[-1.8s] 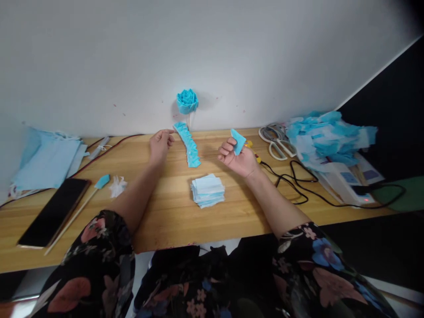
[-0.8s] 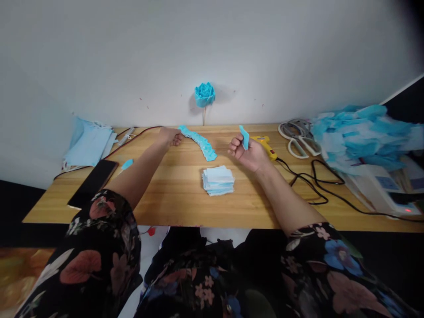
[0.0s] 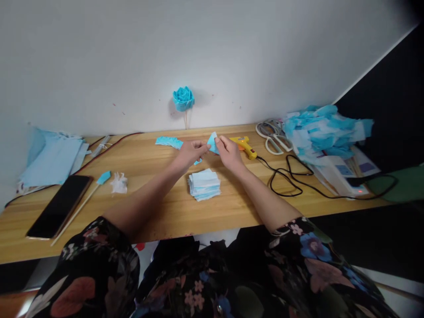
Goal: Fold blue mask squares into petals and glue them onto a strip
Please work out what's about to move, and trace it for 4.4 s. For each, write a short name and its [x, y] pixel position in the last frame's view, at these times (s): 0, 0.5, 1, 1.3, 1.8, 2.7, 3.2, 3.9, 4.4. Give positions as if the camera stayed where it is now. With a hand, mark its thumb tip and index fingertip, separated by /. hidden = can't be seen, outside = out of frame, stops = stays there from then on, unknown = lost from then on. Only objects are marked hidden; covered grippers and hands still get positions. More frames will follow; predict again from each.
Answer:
folded blue mask square: [213, 144] [209, 147] [209, 145] [200, 141] [195, 139] [197, 139] stops
yellow hot glue gun: [244, 145] [244, 145] [244, 145] [244, 145] [233, 141] [217, 129] [216, 133] stops
left hand: [211, 146]/[207, 153] [207, 148]/[202, 154] [208, 143]/[205, 152] [197, 138]/[195, 147] [195, 133]/[192, 145] [196, 135]/[193, 147] stops
right hand: [213, 136]/[220, 149] [207, 146]/[216, 152] [208, 144]/[212, 150] [233, 132]/[232, 137] [244, 149]/[244, 146] [229, 138]/[226, 144] [225, 140]/[224, 149] [224, 142]/[227, 152] [222, 143]/[229, 154]

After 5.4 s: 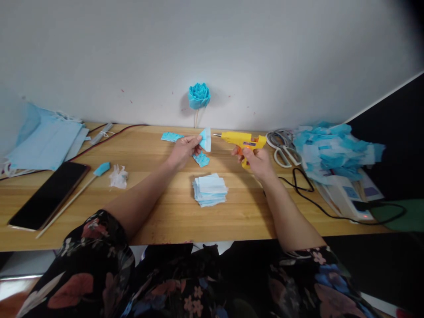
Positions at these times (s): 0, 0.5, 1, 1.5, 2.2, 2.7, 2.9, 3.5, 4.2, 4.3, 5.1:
yellow hot glue gun: [246, 142] [240, 145] [239, 146] [238, 147] [237, 147] [235, 149] [234, 150] [241, 145] stops
right hand: [241, 148]/[235, 155] [234, 151]/[233, 161] [231, 153]/[237, 163] [231, 155]/[234, 159] [230, 154]/[233, 157] [229, 157]/[229, 160] [228, 157]/[226, 157] [234, 150]/[231, 159] [233, 150]/[240, 162] stops

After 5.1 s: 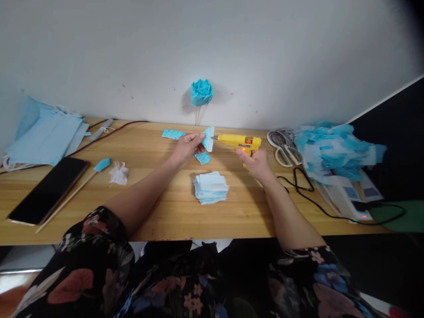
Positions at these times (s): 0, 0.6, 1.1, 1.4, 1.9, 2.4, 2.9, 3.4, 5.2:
right hand: [235, 150]/[242, 158] [238, 148]/[232, 151] [239, 147]/[235, 158] [237, 148]/[235, 160] [235, 148]/[228, 150] [237, 149]/[235, 156] [234, 151]/[241, 159] [233, 151]/[240, 156] [238, 148]/[243, 133]

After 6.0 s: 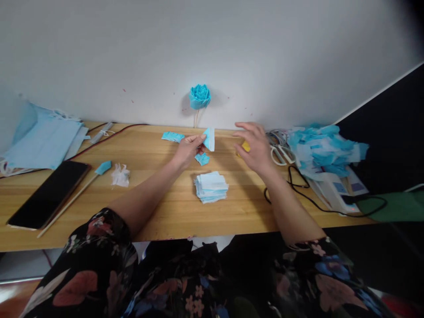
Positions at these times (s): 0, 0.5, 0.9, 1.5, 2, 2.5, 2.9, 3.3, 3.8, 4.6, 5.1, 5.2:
folded blue mask square: [209, 139] [210, 139] [213, 142] [213, 141] [212, 142] [213, 141] [214, 142] [216, 143] [217, 142] [217, 144] [224, 143] [224, 143]
left hand: [209, 132]/[204, 146] [212, 135]/[208, 144] [213, 137]/[211, 143] [216, 143]/[212, 142] [214, 145]/[212, 141] [215, 145]/[212, 141] [216, 147]/[214, 142] [217, 145]/[215, 142] [215, 145]/[213, 135] [217, 151]/[215, 134] [212, 144]/[210, 133] [214, 144]/[212, 138]
right hand: [235, 143]/[230, 135] [217, 149]/[209, 148] [219, 150]/[209, 147] [216, 151]/[213, 151] [216, 151]/[217, 143] [217, 149]/[218, 150] [216, 148]/[220, 149] [216, 147]/[223, 145] [216, 147]/[225, 143] [216, 150]/[221, 132] [222, 145]/[228, 127] [221, 146]/[227, 127]

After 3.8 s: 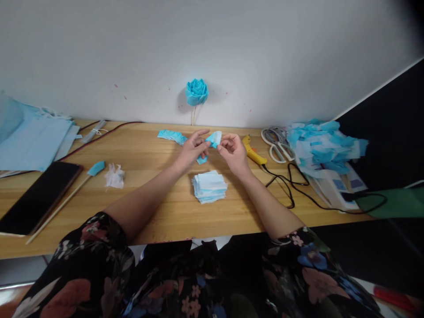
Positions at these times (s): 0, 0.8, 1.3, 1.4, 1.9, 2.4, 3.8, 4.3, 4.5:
left hand: [213, 143]/[211, 132] [215, 149]/[213, 132] [210, 142]/[208, 130] [212, 142]/[210, 136] [213, 143]/[209, 147] [212, 148]/[209, 151] stops
right hand: [215, 145]/[223, 140] [214, 148]/[220, 130] [220, 143]/[226, 124] [219, 143]/[226, 124] [216, 145]/[222, 124] [219, 144]/[219, 128] [220, 142]/[220, 129] [220, 141]/[222, 130] [221, 141]/[221, 133]

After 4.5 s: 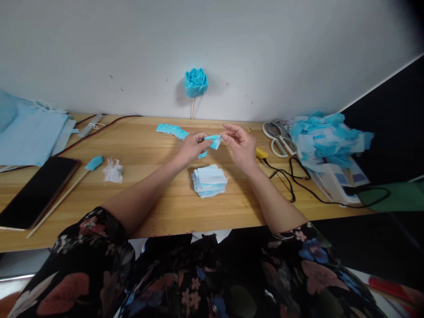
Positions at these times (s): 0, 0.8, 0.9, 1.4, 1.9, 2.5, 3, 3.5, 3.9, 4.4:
folded blue mask square: [215, 141] [216, 138] [217, 138] [220, 137] [215, 132] [214, 135] [212, 139] stops
left hand: [212, 141]/[206, 146] [215, 139]/[208, 145] [217, 140]/[209, 146] [213, 130]/[208, 140] [215, 133]/[205, 141] [214, 130]/[209, 135] [210, 137]/[209, 135] [208, 139]/[215, 139] [207, 138]/[214, 139] [210, 137]/[214, 136]
right hand: [221, 135]/[221, 126] [219, 134]/[219, 137] [218, 136]/[222, 141] [223, 136]/[226, 141] [223, 133]/[217, 135] [216, 141]/[218, 146] [213, 143]/[217, 149] [212, 143]/[217, 148] [215, 137]/[213, 143] [215, 140]/[216, 146]

